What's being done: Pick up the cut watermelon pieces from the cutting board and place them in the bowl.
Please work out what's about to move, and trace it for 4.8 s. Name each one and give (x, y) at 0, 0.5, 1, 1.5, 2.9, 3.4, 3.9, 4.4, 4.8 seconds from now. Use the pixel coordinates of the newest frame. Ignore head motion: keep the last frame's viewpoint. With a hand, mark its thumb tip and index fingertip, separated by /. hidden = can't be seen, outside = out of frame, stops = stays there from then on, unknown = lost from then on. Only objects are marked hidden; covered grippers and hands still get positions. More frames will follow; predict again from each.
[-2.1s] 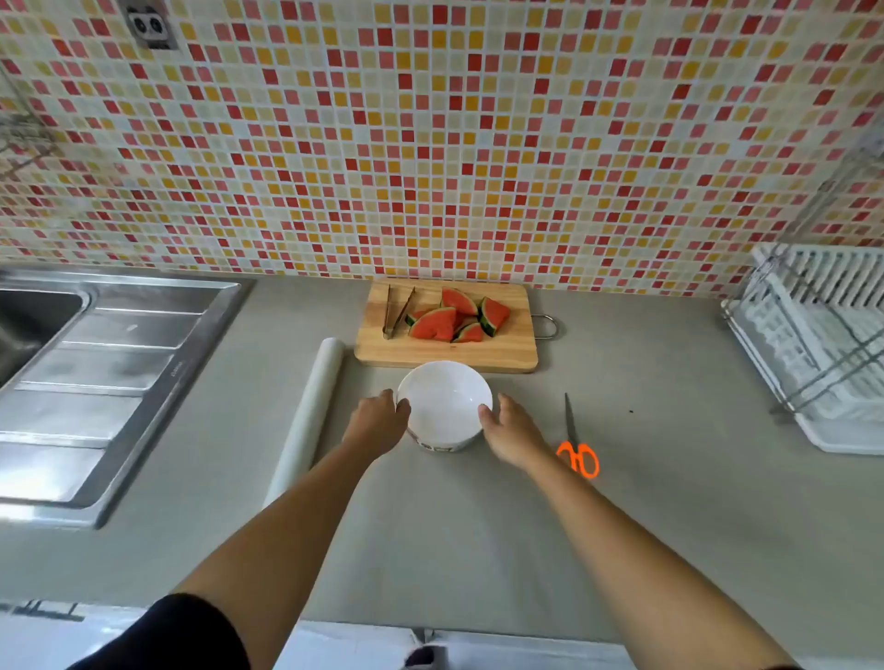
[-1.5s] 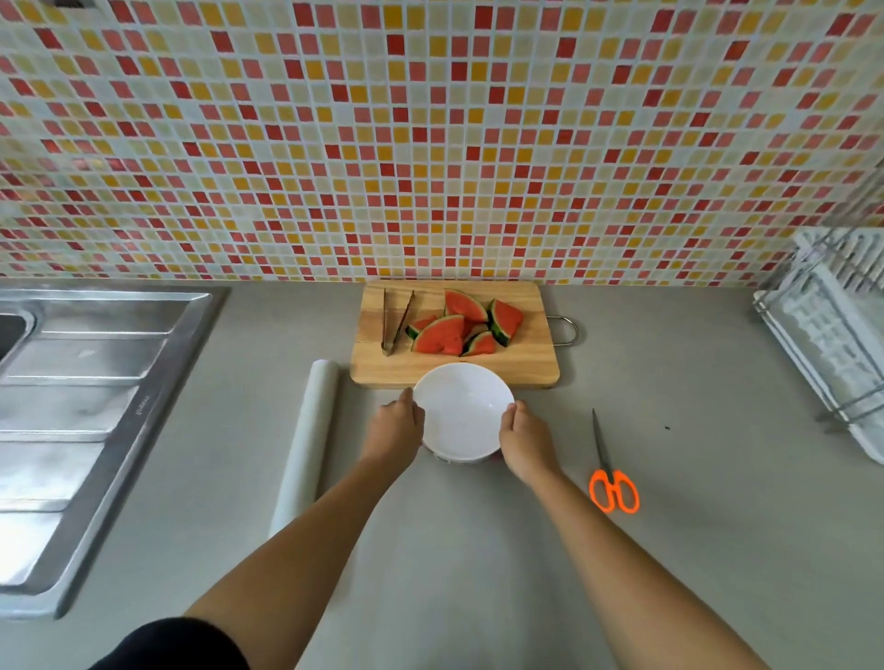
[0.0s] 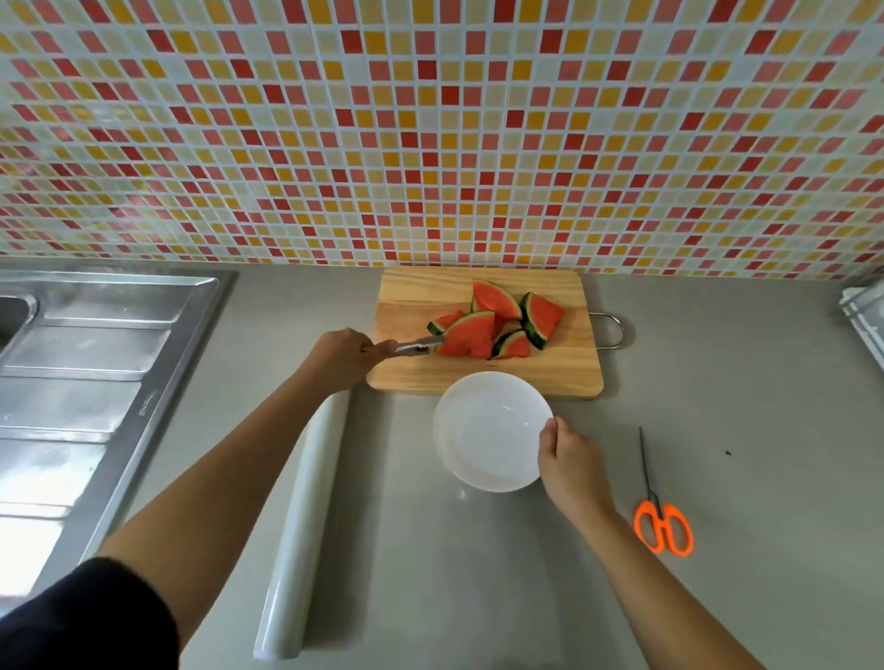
metal tongs: (409, 347) (428, 346) (437, 346) (453, 419) (461, 280) (464, 283) (464, 303) (468, 330) (488, 333)
large watermelon slice: (468, 334) (473, 333) (472, 332) (486, 430) (477, 437) stops
long watermelon slice: (497, 300) (497, 300) (497, 300) (497, 300) (497, 300) (503, 303) (511, 325) stops
left hand: (397, 338)/(370, 369) (411, 339)/(406, 364) (414, 343)/(413, 362) (448, 405)/(422, 404) (449, 276)/(431, 301) (448, 281)/(437, 304) (452, 297)/(435, 321) (458, 318)/(432, 339) (472, 327)/(460, 348)

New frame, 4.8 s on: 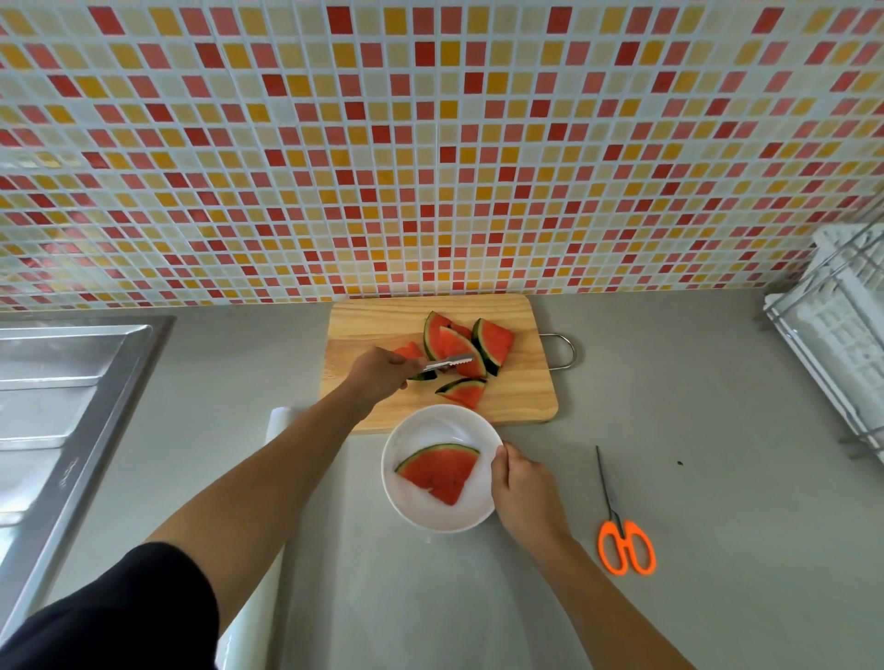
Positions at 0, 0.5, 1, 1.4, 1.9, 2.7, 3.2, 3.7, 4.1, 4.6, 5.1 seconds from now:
white bowl: (442, 468) (442, 467) (442, 464) (443, 467) (455, 488) (456, 485) stops
metal tongs: (439, 365) (424, 376) (426, 466) (420, 444) (423, 389) (422, 386) (413, 453) (395, 410) (360, 361) (386, 352) (387, 355)
long watermelon slice: (463, 352) (459, 363) (462, 485) (476, 505) stops
small watermelon slice: (464, 392) (464, 392) (464, 392) (464, 392) (464, 392) (464, 384) (447, 453) stops
left hand: (424, 359)/(413, 382) (398, 367)/(392, 393) (418, 450)/(413, 450) (414, 433)/(405, 416) (414, 397)/(410, 373) (398, 393)/(401, 377) (396, 475)/(393, 439) (378, 433)/(366, 407) (348, 365)/(338, 359) (388, 350)/(361, 341) (382, 354)/(361, 347)
right hand: (500, 447)/(500, 473) (500, 446)/(501, 474) (502, 444)/(498, 473) (502, 446)/(497, 463) (513, 456)/(514, 476) (516, 456)/(518, 484) (515, 453)/(515, 479) stops

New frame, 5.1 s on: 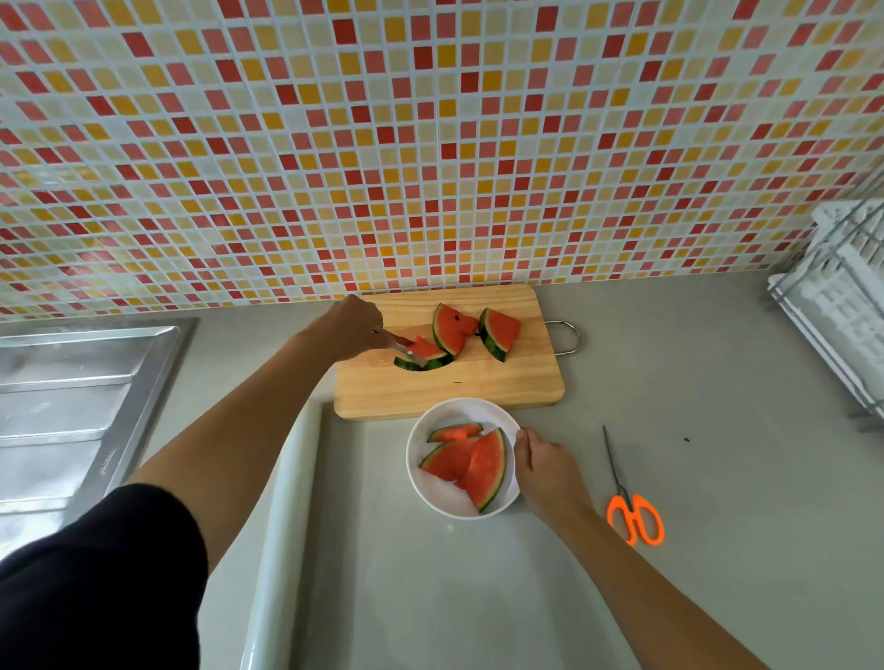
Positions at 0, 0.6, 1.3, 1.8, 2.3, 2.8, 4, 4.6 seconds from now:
metal tongs: (398, 344) (409, 350) (386, 358) (393, 356) (410, 476) (398, 369) (421, 343) (410, 337)
watermelon wedge with striped rind: (424, 355) (424, 355) (413, 355) (425, 346) (450, 476) (451, 483) stops
watermelon slice with black seed: (452, 329) (452, 329) (452, 329) (452, 329) (452, 329) (452, 329) (446, 321) (433, 319)
left hand: (393, 342)/(373, 337) (402, 341)/(385, 338) (386, 358)/(365, 364) (371, 355)/(365, 367) (408, 496)/(383, 469) (390, 375)/(372, 380) (418, 351)/(396, 354) (395, 337)/(396, 362)

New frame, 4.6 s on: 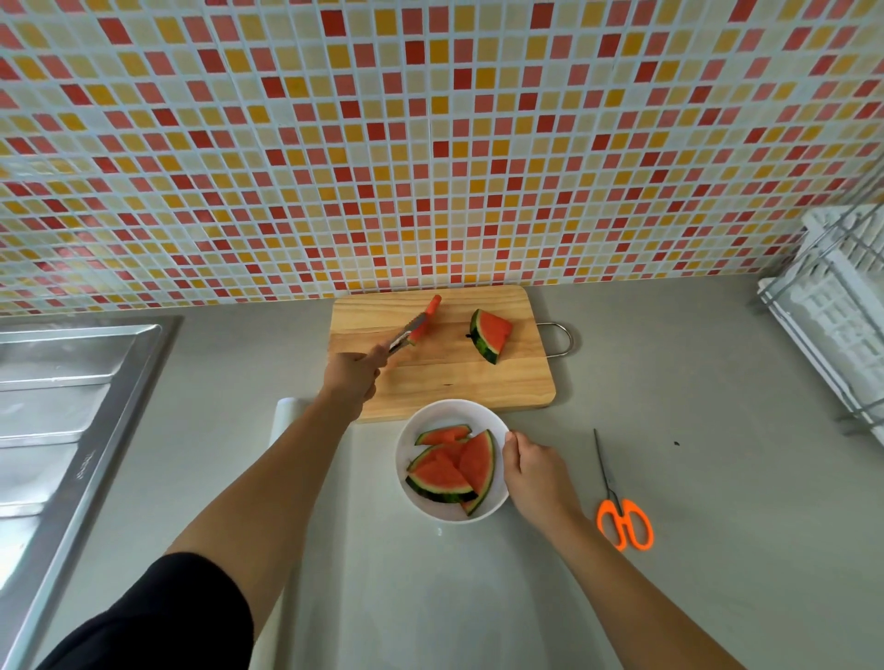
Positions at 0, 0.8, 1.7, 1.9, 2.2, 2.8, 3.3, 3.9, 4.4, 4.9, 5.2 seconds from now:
metal tongs: (401, 338) (410, 472) (462, 356) (477, 349) (444, 350) (449, 341) (427, 391) (408, 437) (375, 351) (371, 338) (363, 356)
watermelon slice with black seed: (424, 321) (461, 474) (475, 485) stops
thick triangular watermelon wedge: (489, 334) (489, 334) (489, 334) (490, 332) (476, 328) (473, 328) (468, 369) (465, 448) stops
left hand: (384, 338)/(386, 364) (410, 491)/(392, 465) (466, 354)/(438, 370) (480, 352)/(450, 361) (443, 352)/(415, 362) (446, 345)/(419, 358) (401, 405)/(397, 409) (395, 456)/(382, 429) (376, 359)/(364, 368) (377, 355)/(353, 358) (403, 401)/(404, 433)

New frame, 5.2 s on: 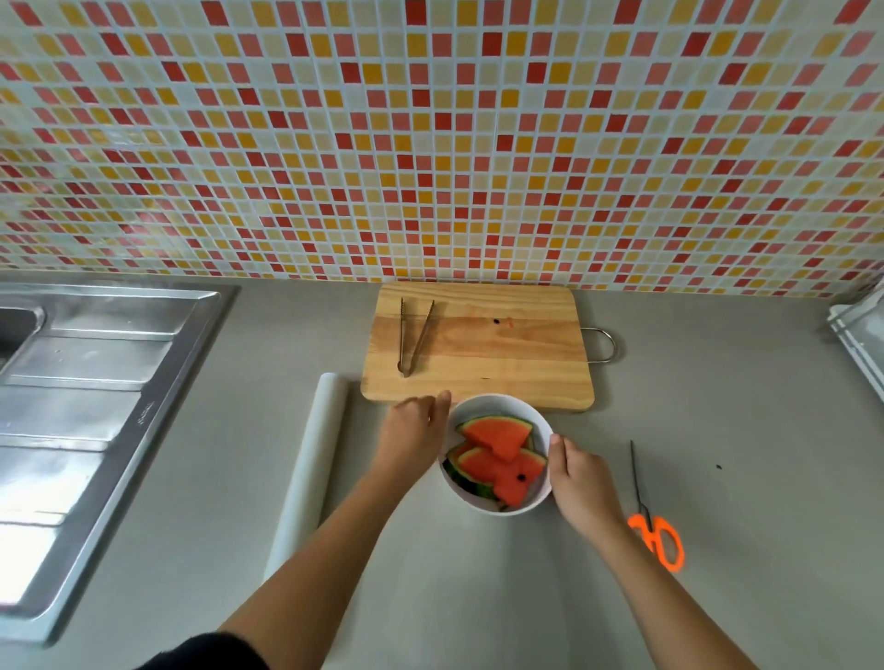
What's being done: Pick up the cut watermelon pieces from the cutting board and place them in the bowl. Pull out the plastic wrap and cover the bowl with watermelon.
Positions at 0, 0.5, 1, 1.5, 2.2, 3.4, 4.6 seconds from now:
white bowl: (497, 455) (481, 505) stops
roll of plastic wrap: (307, 481) (307, 481) (307, 481) (322, 482) (284, 444) (438, 349) (465, 393)
left hand: (442, 390)/(439, 422) (426, 458)/(423, 509) (266, 463)/(278, 475) (303, 482)/(298, 489) (247, 472)/(270, 476) (431, 385)/(446, 373) (477, 431)/(475, 404)
right hand: (554, 437)/(554, 470) (539, 480)/(538, 520) (409, 544)/(402, 517) (348, 575)/(352, 518) (344, 551)/(330, 543) (456, 543)/(462, 520) (492, 488)/(485, 506)

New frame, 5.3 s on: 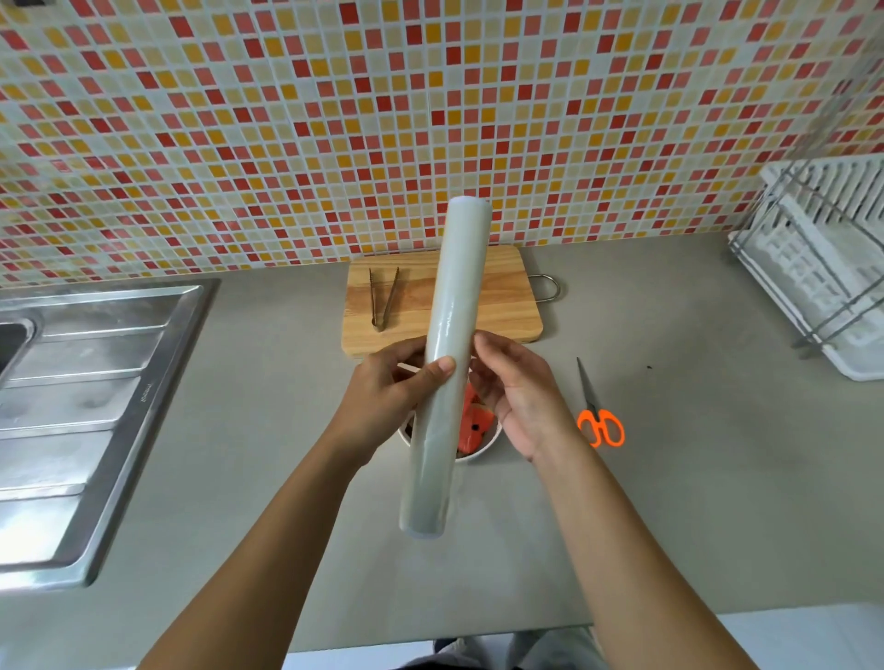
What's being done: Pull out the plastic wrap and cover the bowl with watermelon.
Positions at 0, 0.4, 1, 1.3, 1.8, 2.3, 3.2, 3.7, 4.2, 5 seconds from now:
roll of plastic wrap: (446, 366) (448, 386) (442, 393) (442, 400) (443, 394) (446, 400) (407, 376) (404, 376) (416, 383) (389, 324)
left hand: (450, 357)/(453, 342) (458, 387)/(443, 365) (456, 389)/(454, 374) (455, 401)/(456, 378) (457, 394)/(455, 374) (469, 387)/(448, 369) (428, 337)/(407, 349) (425, 332)/(400, 351) (438, 336)/(416, 361) (398, 293)/(384, 313)
right hand: (474, 338)/(467, 336) (473, 335)/(470, 334) (475, 312)/(474, 312) (471, 301)/(472, 313) (476, 284)/(475, 283) (486, 269)/(482, 273) (483, 327)/(451, 329) (470, 345)/(452, 361) (499, 349)/(481, 363) (437, 383)/(428, 393)

